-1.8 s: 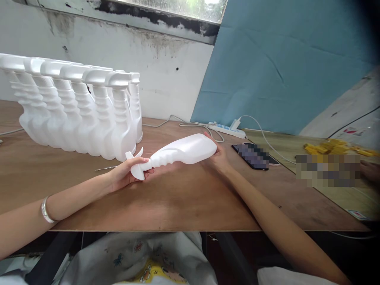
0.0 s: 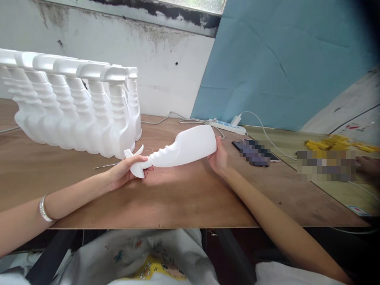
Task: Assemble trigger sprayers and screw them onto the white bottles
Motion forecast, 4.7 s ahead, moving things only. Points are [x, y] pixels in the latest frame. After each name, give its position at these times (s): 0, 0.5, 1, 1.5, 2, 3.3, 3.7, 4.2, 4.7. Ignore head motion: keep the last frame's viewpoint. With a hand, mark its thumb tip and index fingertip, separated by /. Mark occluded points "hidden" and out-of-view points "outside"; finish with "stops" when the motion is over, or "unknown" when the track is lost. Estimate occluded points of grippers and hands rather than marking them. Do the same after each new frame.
white plastic bottle: [187, 148] [189, 149] [186, 151] [185, 153] [186, 154] [187, 151] [186, 151] [187, 153] [192, 158]
white trigger sprayer: [136, 163] [136, 164] [137, 165] [139, 167] [140, 167] [139, 164] [140, 165] [141, 167] [150, 173]
left hand: [149, 158]/[151, 162] [149, 158]/[152, 162] [152, 161]/[155, 167] [155, 165]/[154, 172] [155, 172]/[154, 177] [155, 166]/[154, 169] [155, 174]/[153, 169] [156, 169]/[154, 173] [162, 182]/[158, 185]
right hand: [220, 136]/[206, 131] [203, 146]/[209, 129] [201, 152]/[198, 141] [202, 150]/[198, 149] [204, 150]/[197, 150] [206, 150]/[199, 149] [203, 148]/[198, 146] [173, 174]/[168, 158] [162, 182]/[157, 163]

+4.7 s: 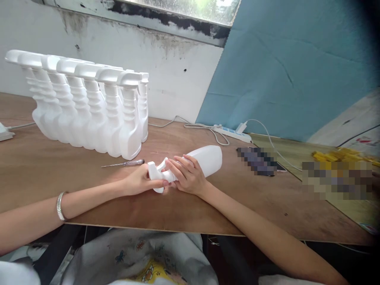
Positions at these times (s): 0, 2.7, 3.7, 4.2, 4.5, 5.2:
white trigger sprayer: [157, 175] hidden [156, 82] stops
left hand: [168, 184]/[163, 187] [165, 198]/[169, 201] [164, 207]/[181, 191] [169, 206]/[186, 190] stops

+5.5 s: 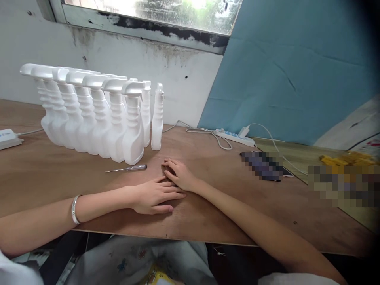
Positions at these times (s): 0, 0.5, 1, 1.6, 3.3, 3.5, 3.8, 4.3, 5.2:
white plastic bottle: [133, 138] [133, 138] [133, 138] [133, 138] [136, 139] [151, 133] [187, 139] [182, 159] [178, 183]
white trigger sprayer: [134, 89] [134, 89] [134, 89] [134, 89] [140, 92] [164, 80] [236, 78] [230, 140] [209, 155]
left hand: [174, 211]/[189, 198] [174, 211]/[190, 198] [174, 211]/[189, 198] [174, 211]/[190, 198] [173, 211]/[190, 197] [172, 211]/[189, 199] [166, 182]/[182, 170] [165, 172]/[180, 167] [166, 200]/[169, 178]
right hand: [167, 171]/[162, 166] [167, 171]/[162, 166] [167, 171]/[162, 165] [167, 171]/[162, 166] [128, 108]/[136, 105] [146, 89]/[149, 90] [213, 77]/[211, 91] [221, 129]/[216, 138] [203, 152]/[202, 155]

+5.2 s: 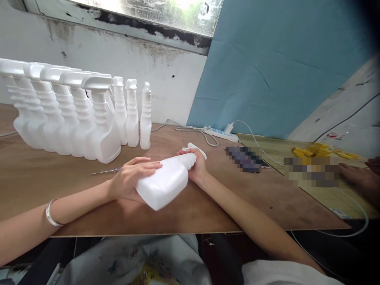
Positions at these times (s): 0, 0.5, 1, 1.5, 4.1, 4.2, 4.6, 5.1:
white plastic bottle: [167, 180] [161, 157] [162, 157] [169, 150] [194, 129] [194, 130] [191, 133] [191, 133]
white trigger sprayer: [195, 151] [206, 145] [210, 143] [207, 145] [220, 134] [222, 135] [233, 134] [150, 163]
left hand: [154, 197]/[156, 175] [140, 151]/[147, 154] [139, 152]/[148, 155] [155, 165]/[154, 158] [154, 172]/[154, 170] [154, 174]/[154, 171] [155, 174]/[155, 172] [154, 165]/[157, 163]
right hand: [190, 149]/[189, 152] [197, 143]/[192, 144] [201, 142]/[195, 144] [200, 140]/[198, 142] [211, 130]/[211, 131] [213, 131]/[214, 133] [219, 130]/[221, 131] [157, 167]/[156, 164]

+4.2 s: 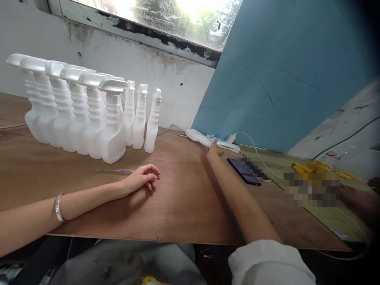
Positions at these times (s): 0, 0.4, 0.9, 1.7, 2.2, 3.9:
white trigger sprayer: [226, 145] [238, 145] [155, 167] [151, 170] [152, 168] [148, 191]
thin plastic dip tube: hidden hidden [196, 174] [192, 179] [192, 179] [193, 166]
left hand: [159, 178]/[158, 175] [160, 179]/[159, 176] [160, 170]/[161, 168] [162, 175]/[156, 170] [163, 176]/[159, 173] [157, 187]/[151, 189]
right hand: [217, 140]/[217, 142] [224, 140]/[225, 141] [162, 171]/[160, 168] [160, 177]/[163, 182] [160, 179]/[163, 186] [161, 182]/[172, 187]

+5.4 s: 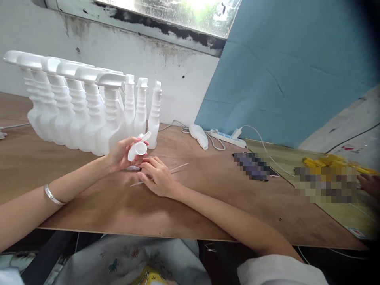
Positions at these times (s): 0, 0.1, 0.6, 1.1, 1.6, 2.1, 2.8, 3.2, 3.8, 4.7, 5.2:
white trigger sprayer: [139, 149] [137, 150] [137, 154] [141, 161] [144, 164] [145, 166] [145, 167] [144, 165] [145, 172] [154, 174] [152, 167]
small screwdriver: [132, 169] [133, 168] [156, 158] [171, 170] [162, 179] [164, 176] [171, 166] [172, 162] [172, 163] [178, 169] [178, 169]
small white ring gasket: [141, 148] [139, 150] [137, 155] [141, 160] [144, 164] [145, 166] [146, 167] [145, 165] [146, 173] [155, 182] [160, 187]
left hand: [142, 141]/[148, 146] [142, 141]/[148, 147] [143, 143]/[149, 151] [147, 152]/[148, 159] [150, 156]/[148, 164] [152, 159]/[148, 165] [152, 160]/[148, 167] [152, 160]/[148, 168] [156, 163]/[149, 172] [161, 174]/[158, 170] [157, 168]/[154, 163]
right hand: [139, 174]/[137, 169] [139, 170]/[138, 167] [157, 160]/[158, 158] [181, 177]/[184, 171] [160, 186]/[164, 193] [160, 179]/[166, 187] [168, 168]/[177, 168] [172, 161]/[182, 162] [170, 163]/[181, 162] [180, 165]/[187, 164] [180, 164]/[187, 164]

